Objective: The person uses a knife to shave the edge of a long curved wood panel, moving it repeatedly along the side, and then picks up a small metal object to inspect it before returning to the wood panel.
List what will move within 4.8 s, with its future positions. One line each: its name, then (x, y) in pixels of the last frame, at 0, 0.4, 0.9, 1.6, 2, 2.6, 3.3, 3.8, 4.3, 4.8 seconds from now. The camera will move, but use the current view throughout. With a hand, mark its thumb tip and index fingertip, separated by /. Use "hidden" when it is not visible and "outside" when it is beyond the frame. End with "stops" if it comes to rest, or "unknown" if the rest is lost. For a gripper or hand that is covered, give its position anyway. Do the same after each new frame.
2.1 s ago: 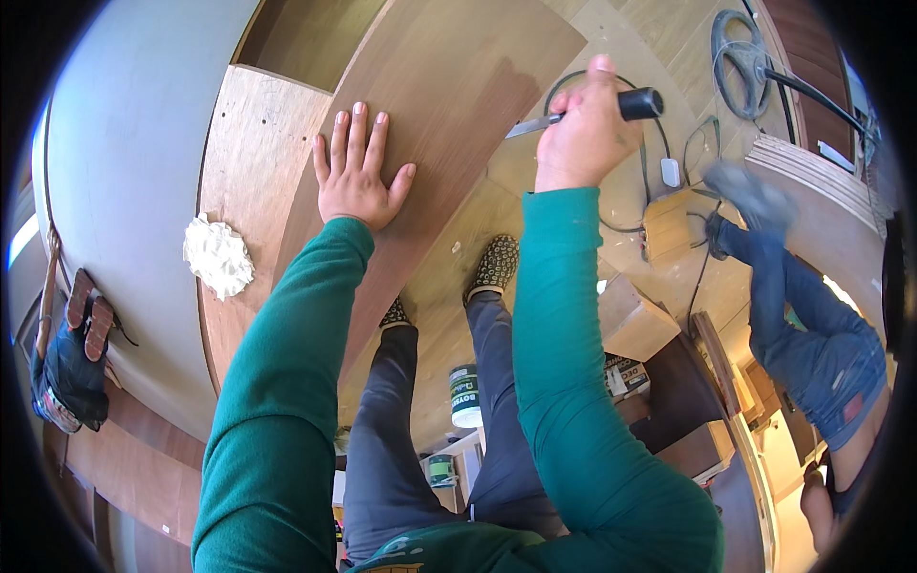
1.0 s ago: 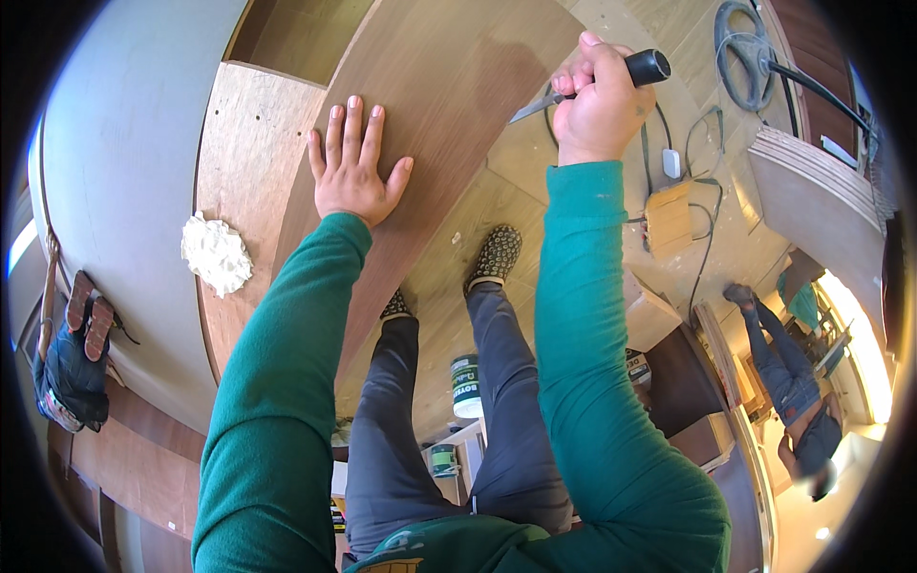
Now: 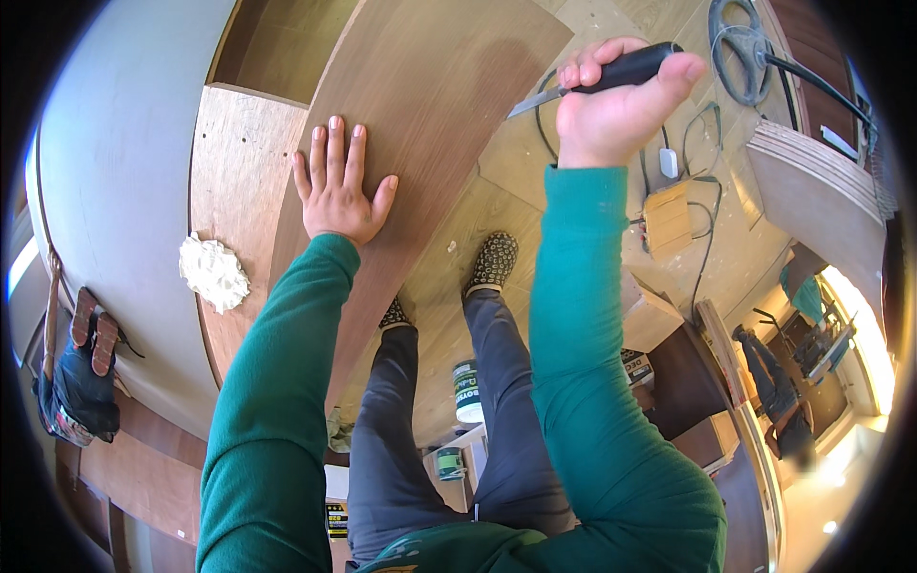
black-handled knife: (590, 80) (592, 76) (589, 55) (615, 34) (615, 16) (604, 61) (582, 71) (539, 81) (576, 164) (566, 205)
right hand: (715, 80)/(613, 55) (707, 65)/(615, 49) (677, 27)/(607, 32) (718, 18)/(644, 6) outside (615, 11)/(611, 22) (585, 25)/(582, 26) (529, 61)/(529, 64) (567, 154)/(576, 143) (548, 214)/(558, 187)

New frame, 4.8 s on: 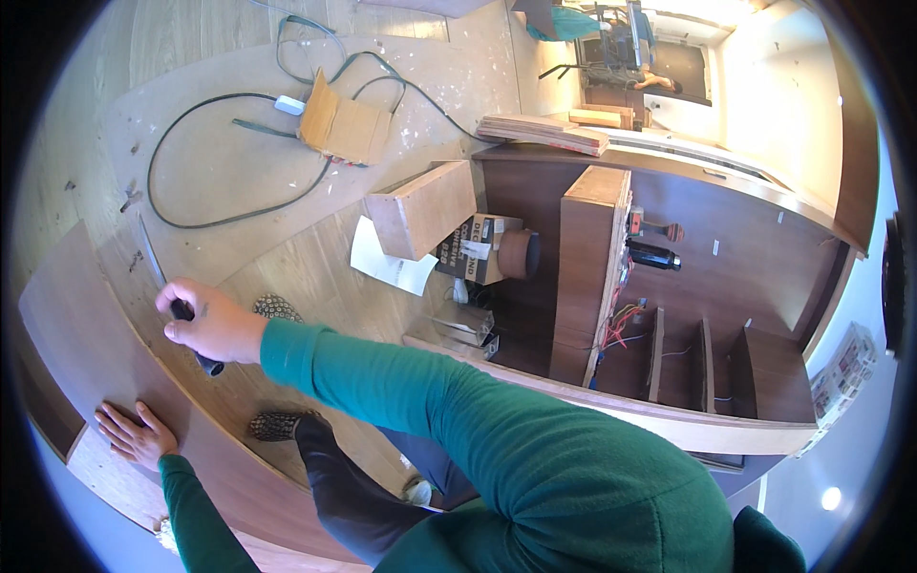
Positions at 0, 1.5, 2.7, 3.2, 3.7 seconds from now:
black-handled knife: (178, 305) (160, 319) (140, 266) (93, 240) (110, 219)
right hand: (172, 331)/(165, 303) (151, 323)/(142, 304) (132, 217)/(121, 252) (89, 163)/(87, 223) (78, 203)/(87, 197)

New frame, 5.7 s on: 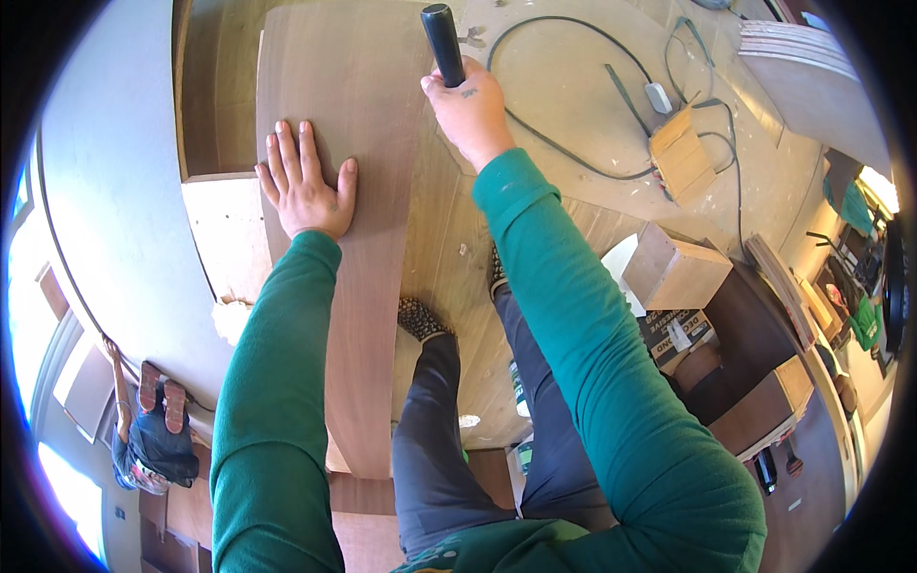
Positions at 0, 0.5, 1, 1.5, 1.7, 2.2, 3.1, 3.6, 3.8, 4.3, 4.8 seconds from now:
black-handled knife: (453, 74) (478, 110) (447, 147) (489, 22) (473, 8) outside outside outside outside outside outside
right hand: (429, 78)/(436, 80) (450, 118)/(454, 104) (416, 152)/(425, 147) outside/(473, 2) outside outside outside outside outside outside outside

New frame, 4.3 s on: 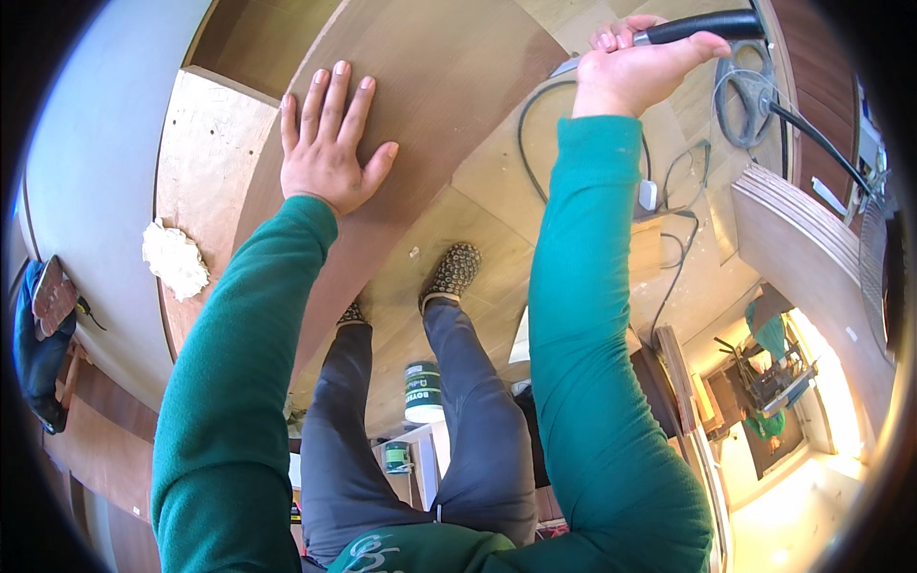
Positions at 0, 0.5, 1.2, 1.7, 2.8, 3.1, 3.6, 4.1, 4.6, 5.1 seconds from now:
black-handled knife: (645, 37) (645, 27) (535, 107) (585, 213) (516, 166) (508, 165) (487, 194) (464, 180) (460, 197) (493, 207)
left hand: (389, 139)/(368, 77) (389, 140)/(368, 78) (373, 140)/(352, 77) (371, 142)/(347, 79) unknown
right hand: (739, 71)/(653, 29) (732, 46)/(643, 9) (509, 84)/(526, 73) (586, 222)/(578, 184) (528, 135)/(500, 148) (518, 131)/(494, 155) (497, 164)/(472, 186) (483, 137)/(462, 151) (475, 155)/(454, 174) (498, 183)/(488, 191)

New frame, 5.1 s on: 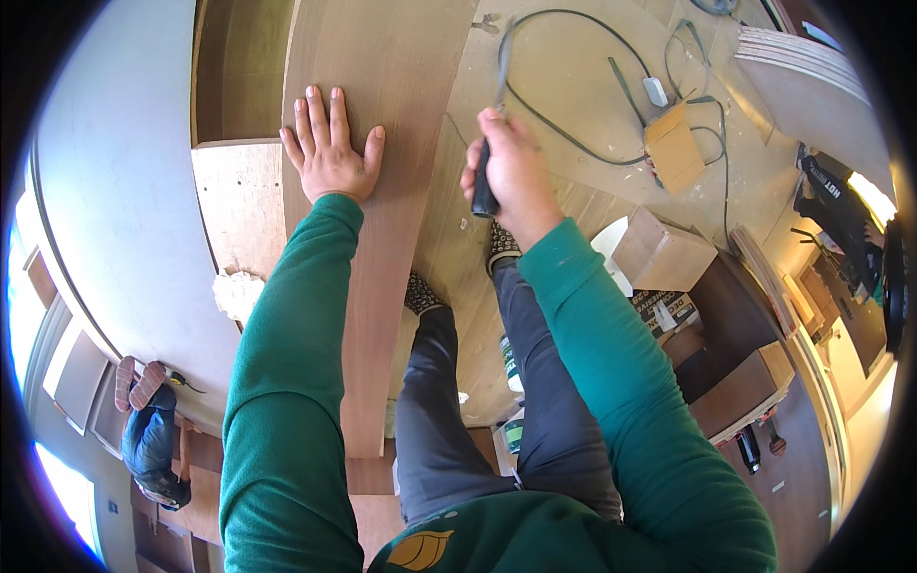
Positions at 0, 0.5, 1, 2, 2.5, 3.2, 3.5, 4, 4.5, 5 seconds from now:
black-handled knife: (490, 140) (479, 107) (462, 141) (448, 201) (437, 228) (448, 211) (453, 222) (425, 228) (432, 222) (460, 187)
long wood panel: (361, 169) (361, 169) (361, 169) (361, 169) (361, 169) (361, 169) (361, 169) (346, 201) (363, 209) (376, 201)
right hand: (484, 118)/(481, 129) (470, 91)/(490, 68) (459, 120)/(468, 104) (441, 184)/(453, 161) (430, 219)/(436, 192) (439, 202)/(437, 194) (430, 222)/(435, 216) (398, 228)/(402, 227) (405, 221)/(415, 219) (434, 168)/(445, 174)

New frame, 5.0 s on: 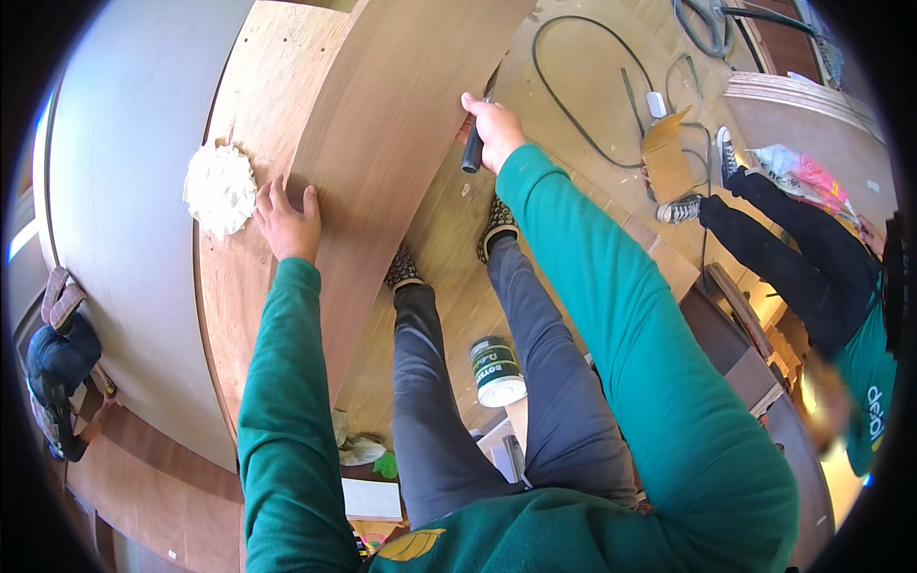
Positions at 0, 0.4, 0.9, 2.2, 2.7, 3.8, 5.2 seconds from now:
black-handled knife: (481, 117) (517, 107) (494, 81) (491, 101) (489, 105) (476, 122) (449, 155)
long wood panel: (380, 143) (390, 115) stops
left hand: (307, 188)/(280, 174) (370, 100)/(344, 61) (379, 106)/(351, 66) stops
right hand: (462, 93)/(469, 104) (508, 100)/(505, 112) (489, 60)/(483, 76) (486, 69)/(479, 89) (488, 83)/(474, 106) (475, 102)/(461, 125) (451, 121)/(437, 143)

